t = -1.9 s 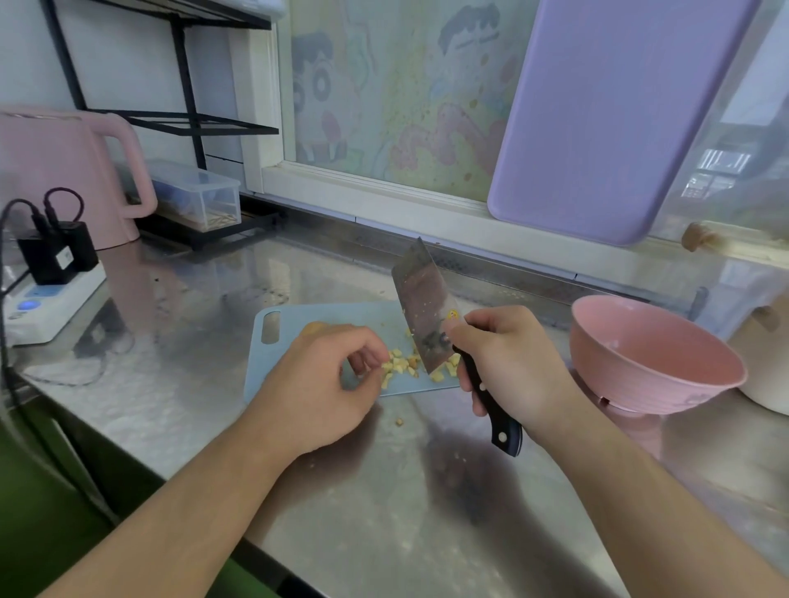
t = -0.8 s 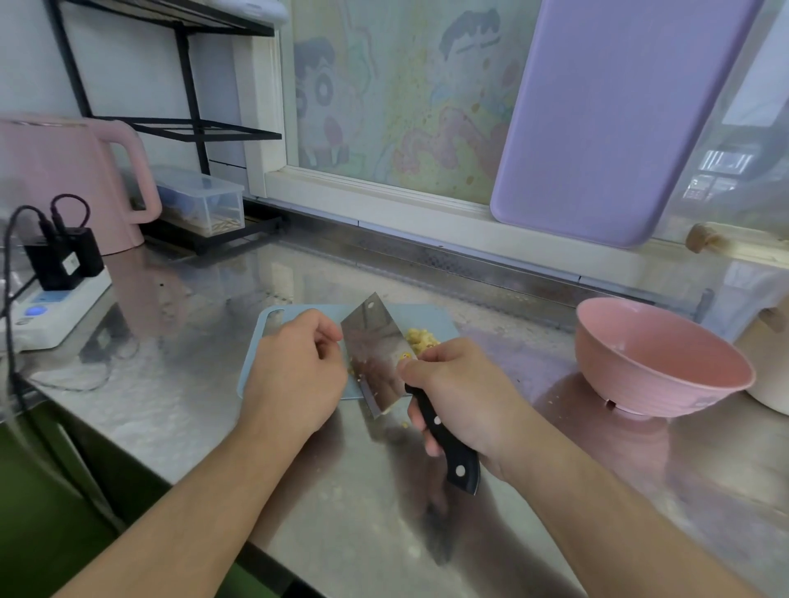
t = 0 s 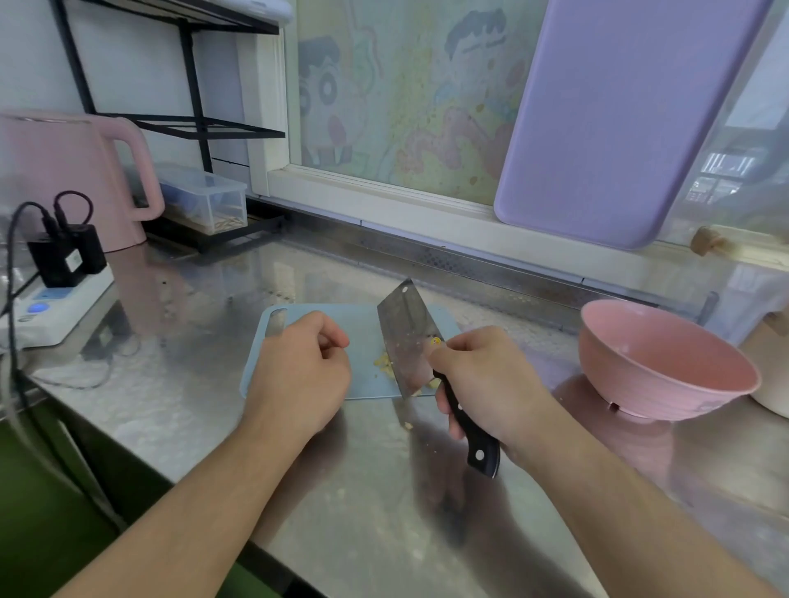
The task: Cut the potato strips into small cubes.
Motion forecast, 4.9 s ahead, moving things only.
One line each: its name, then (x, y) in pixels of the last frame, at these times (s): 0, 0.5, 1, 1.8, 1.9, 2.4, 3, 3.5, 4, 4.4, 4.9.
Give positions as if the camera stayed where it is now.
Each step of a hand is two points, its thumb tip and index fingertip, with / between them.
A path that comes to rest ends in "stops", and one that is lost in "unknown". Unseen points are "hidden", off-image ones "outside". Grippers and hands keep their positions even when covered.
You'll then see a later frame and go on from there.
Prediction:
cleaver with black handle: (414, 345) (405, 352) (434, 316) (436, 309) (429, 304) (416, 349) (411, 348) (427, 353) (420, 353) (418, 355) (436, 316)
pile of diced potato: (387, 365) (431, 342) (415, 362) (419, 355) stops
left hand: (323, 352)/(346, 345) (339, 349)/(358, 343) (442, 375)/(393, 348) (379, 319)/(393, 330) (359, 313)/(381, 313) (390, 314)/(409, 337) (374, 310)/(394, 333) (423, 332)/(448, 346) (436, 329)/(453, 335) (418, 317)/(456, 329) (415, 230)/(421, 237)
right hand: (437, 354)/(435, 388) (428, 359)/(427, 389) (450, 324)/(453, 357) (457, 320)/(464, 355) (456, 329)/(471, 359) (442, 377)/(451, 381) (450, 378)/(476, 385) (446, 376)/(460, 380) (445, 377)/(465, 382) (443, 382)/(463, 383) (459, 343)/(477, 359)

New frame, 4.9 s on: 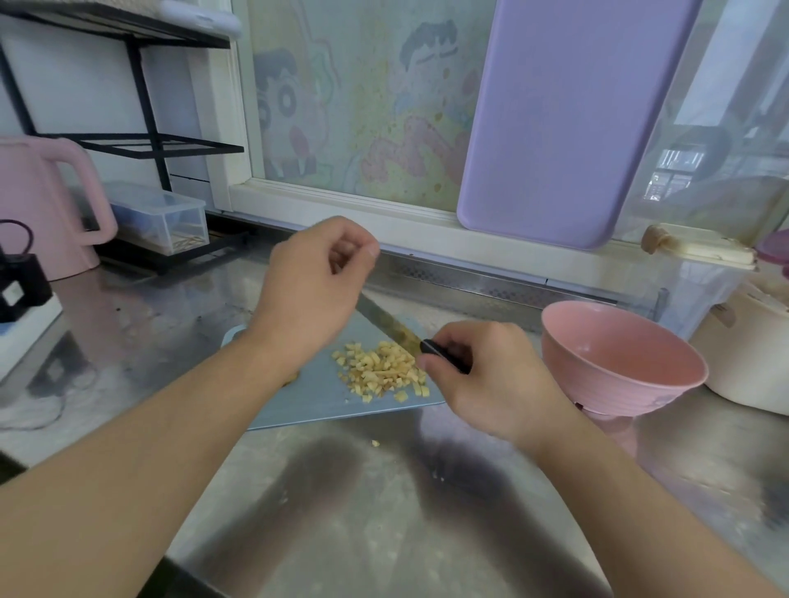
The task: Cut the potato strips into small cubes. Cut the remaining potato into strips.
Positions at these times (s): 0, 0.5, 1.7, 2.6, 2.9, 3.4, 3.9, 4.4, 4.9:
cleaver with black handle: (397, 330) (430, 311) (371, 354) (405, 328) (360, 363) (372, 351) (379, 351) (394, 326) (404, 319)
pile of diced potato: (381, 370) (381, 370) (381, 370) (381, 370) (382, 357) (343, 376) (343, 376) (343, 376) (394, 377)
left hand: (370, 245)/(376, 252) (383, 443)/(382, 442) (299, 334)/(308, 326) (312, 322)/(321, 324) (303, 328)/(311, 326) (310, 328)/(319, 327) (317, 330)/(324, 329) (340, 368)/(335, 374) (396, 368)/(375, 367)
right hand: (421, 356)/(440, 370) (463, 329)/(468, 368) (406, 362)/(408, 396) (440, 343)/(437, 370) (397, 374)/(401, 408) (407, 360)/(411, 399) (413, 356)/(413, 393) (423, 342)/(418, 372) (426, 335)/(421, 371)

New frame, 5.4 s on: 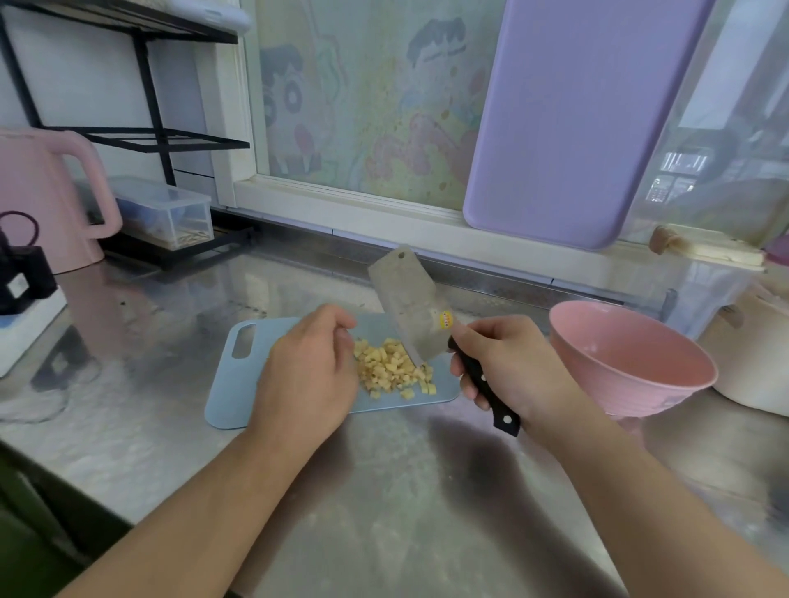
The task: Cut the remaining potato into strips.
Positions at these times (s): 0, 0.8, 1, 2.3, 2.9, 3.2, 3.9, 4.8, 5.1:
cleaver with black handle: (418, 313) (384, 350) (375, 349) (351, 360) (350, 360) (357, 347) (345, 359) stops
left hand: (335, 326)/(349, 323) (326, 371)/(326, 369) (330, 375)/(328, 388) (338, 381)/(334, 393) (332, 389)/(333, 397) (333, 390)/(332, 396) (338, 391)/(336, 396) (315, 371)/(322, 381) (339, 391)/(337, 395)
right hand: (456, 326)/(452, 361) (426, 360)/(431, 396) (411, 364)/(417, 385) (383, 377)/(387, 394) (382, 376)/(383, 393) (391, 367)/(392, 385) (376, 378)/(377, 393) stops

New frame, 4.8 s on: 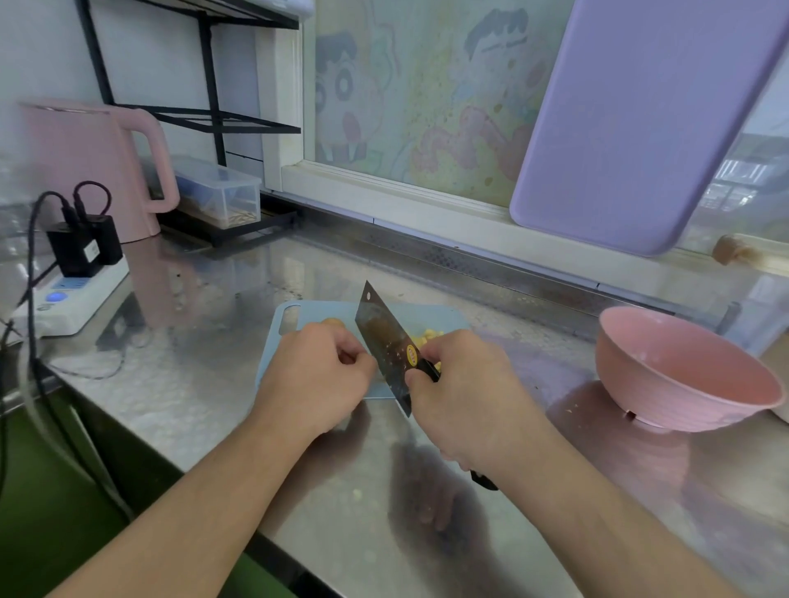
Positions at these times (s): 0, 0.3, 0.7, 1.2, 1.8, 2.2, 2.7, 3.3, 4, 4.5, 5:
cleaver with black handle: (390, 348) (392, 348) (438, 317) (429, 329) (433, 341) (453, 336) (442, 347) (446, 344) (458, 349) (448, 354) (461, 331)
pile of diced potato: (427, 338) (427, 338) (427, 338) (427, 338) (449, 357) (464, 371) (501, 389) (500, 386) (488, 372) stops
left hand: (360, 354)/(367, 364) (382, 376)/(380, 379) (391, 363)/(395, 373) (355, 325)/(380, 326) (380, 349)/(393, 349) (398, 379)/(408, 380) (403, 383)/(407, 385) (403, 383)/(407, 385) (432, 381)/(409, 380) (423, 383)/(411, 387) (408, 361)/(422, 355)
right hand: (420, 368)/(419, 384) (420, 366)/(422, 382) (468, 342)/(463, 362) (460, 346)/(454, 369) (462, 354)/(457, 380) (486, 354)/(489, 375) (482, 362)/(483, 375) (482, 360)/(482, 375) (513, 364)/(508, 373) (502, 362)/(496, 371) (509, 348)/(507, 362)

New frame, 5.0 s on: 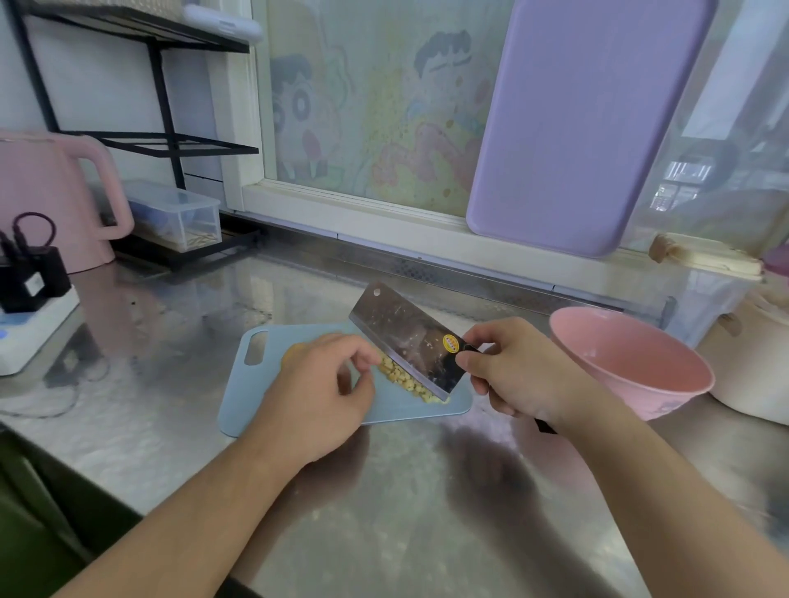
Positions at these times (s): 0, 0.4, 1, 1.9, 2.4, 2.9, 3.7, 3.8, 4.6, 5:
cleaver with black handle: (417, 343) (432, 328) (415, 356) (406, 345) (401, 338) (389, 354) (389, 352) (387, 351) (381, 361) (395, 353)
potato piece with skin: (292, 355) (292, 355) (292, 355) (319, 359) (331, 361) (358, 363) (342, 368) (330, 363) (362, 370) (362, 377)
pile of diced potato: (406, 380) (406, 380) (406, 378) (406, 376) (424, 372) stops
left hand: (367, 375)/(379, 369) (382, 383)/(404, 366) (394, 395)/(372, 402) (298, 346)/(302, 324) (338, 358)/(327, 323) (359, 353)/(358, 351) (360, 384)/(347, 355) (356, 369)/(337, 340) (358, 355)/(360, 336) (357, 348)/(359, 343)
right hand: (463, 356)/(461, 370) (476, 346)/(479, 362) (460, 366)/(458, 377) (443, 359)/(449, 380) (437, 356)/(440, 375) (420, 370)/(421, 387) (420, 367)/(417, 379) (418, 367)/(414, 379) (409, 381)/(405, 404) (420, 364)/(426, 390)

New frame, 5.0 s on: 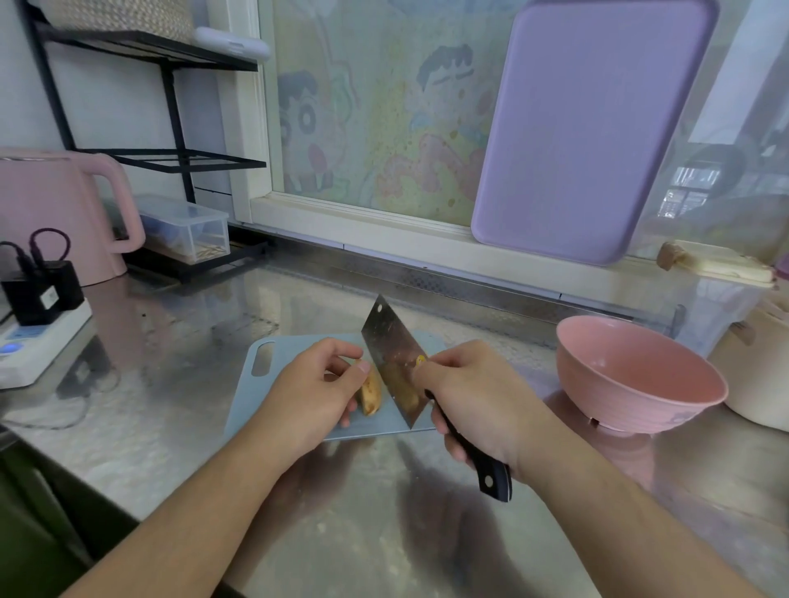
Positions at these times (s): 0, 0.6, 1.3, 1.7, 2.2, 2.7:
right hand: (425, 375)/(432, 401) (414, 356)/(411, 377) (438, 361)/(428, 385) (432, 363)/(434, 387) (426, 359)/(427, 388) (420, 359)/(415, 379)

